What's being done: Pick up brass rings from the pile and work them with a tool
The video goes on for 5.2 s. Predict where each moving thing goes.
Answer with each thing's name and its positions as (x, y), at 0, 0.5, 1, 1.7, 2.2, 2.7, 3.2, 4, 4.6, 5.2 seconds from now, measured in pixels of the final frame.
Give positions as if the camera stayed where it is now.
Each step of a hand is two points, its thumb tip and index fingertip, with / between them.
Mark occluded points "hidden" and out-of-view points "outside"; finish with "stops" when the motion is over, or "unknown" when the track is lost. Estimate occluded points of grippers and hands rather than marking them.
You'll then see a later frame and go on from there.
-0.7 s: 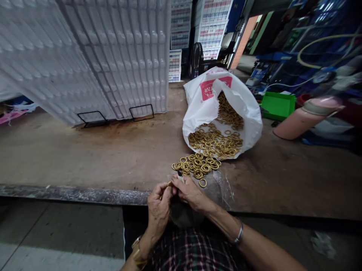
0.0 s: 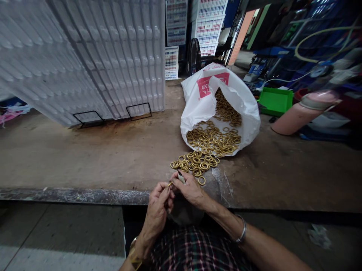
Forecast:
small knife with white-wrapped handle: (181, 177) (177, 182) (175, 186) (182, 179) (207, 180) (198, 185) (195, 179) (188, 180) (182, 190) (180, 191)
small bunch of brass rings: hidden hidden hidden hidden (168, 205) (181, 202) hidden hidden hidden hidden
brass ring: (170, 185) (168, 187) (169, 185) (173, 197) (173, 191) hidden hidden hidden hidden hidden
brass ring: (201, 180) (201, 180) (201, 180) (201, 180) (201, 180) (193, 184) (184, 182) (178, 186) stops
left hand: (170, 186)/(170, 192) (167, 186)/(169, 195) (167, 184)/(169, 192) (168, 197)/(169, 206) (175, 187)/(176, 185) (186, 185)/(186, 186) (183, 182)/(182, 184) (176, 186)/(179, 193) (176, 185)/(176, 192) (175, 187)/(177, 190)
right hand: (173, 179)/(172, 183) (169, 182)/(169, 187) (177, 189)/(172, 191) (188, 183)/(180, 179) (204, 180)/(205, 178) (201, 189)/(193, 183) (185, 177)/(187, 187) (180, 181)/(178, 184) (185, 192)/(179, 193) (184, 192)/(178, 190)

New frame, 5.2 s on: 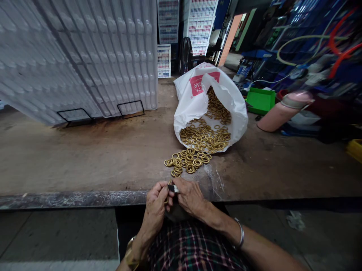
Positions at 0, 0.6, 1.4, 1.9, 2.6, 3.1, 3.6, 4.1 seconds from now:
small knife with white-wrapped handle: (174, 188) (178, 180) (179, 160) (187, 156) (185, 159) (185, 158) (179, 167) (179, 162)
small bunch of brass rings: hidden (170, 217) (161, 203) (167, 181) hidden hidden hidden hidden
brass ring: (170, 184) (177, 196) hidden hidden hidden hidden hidden hidden
brass ring: hidden hidden hidden (182, 154) (176, 160) (177, 164) (177, 163) (176, 166)
left hand: (169, 184)/(171, 187) (175, 194)/(177, 200) (164, 184)/(165, 192) (171, 164)/(170, 163) (179, 162)/(178, 166) (178, 164)/(178, 169) (177, 164)/(175, 169) (176, 167)/(175, 172)
right hand: (179, 189)/(173, 188) (185, 186)/(178, 182) (182, 161)/(180, 160) (181, 155)/(179, 157) (177, 157)/(179, 163) (179, 157)/(179, 164) (184, 171)/(176, 169) (182, 166)/(176, 163)

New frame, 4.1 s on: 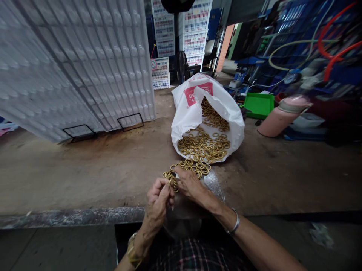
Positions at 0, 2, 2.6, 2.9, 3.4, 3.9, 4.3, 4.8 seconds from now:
small knife with white-wrapped handle: (177, 175) (171, 179) (174, 183) (176, 183) (178, 184) (176, 184) (174, 184) (178, 183)
brass ring: hidden (164, 185) (164, 188) (166, 188) (169, 193) (164, 189) (164, 189) (168, 189)
right hand: (180, 179)/(174, 176) (168, 180)/(163, 179) (168, 187)/(163, 181) unknown

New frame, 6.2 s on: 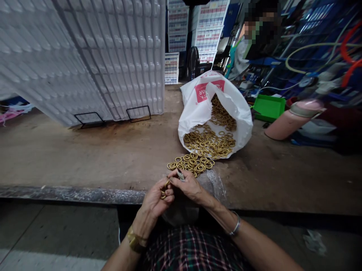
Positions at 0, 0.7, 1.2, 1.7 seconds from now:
small knife with white-wrapped handle: (180, 175) (181, 179) (175, 184) (171, 182)
right hand: (170, 178)/(168, 179) (177, 179)/(173, 180) (182, 187)/(173, 183) (178, 179)/(172, 176)

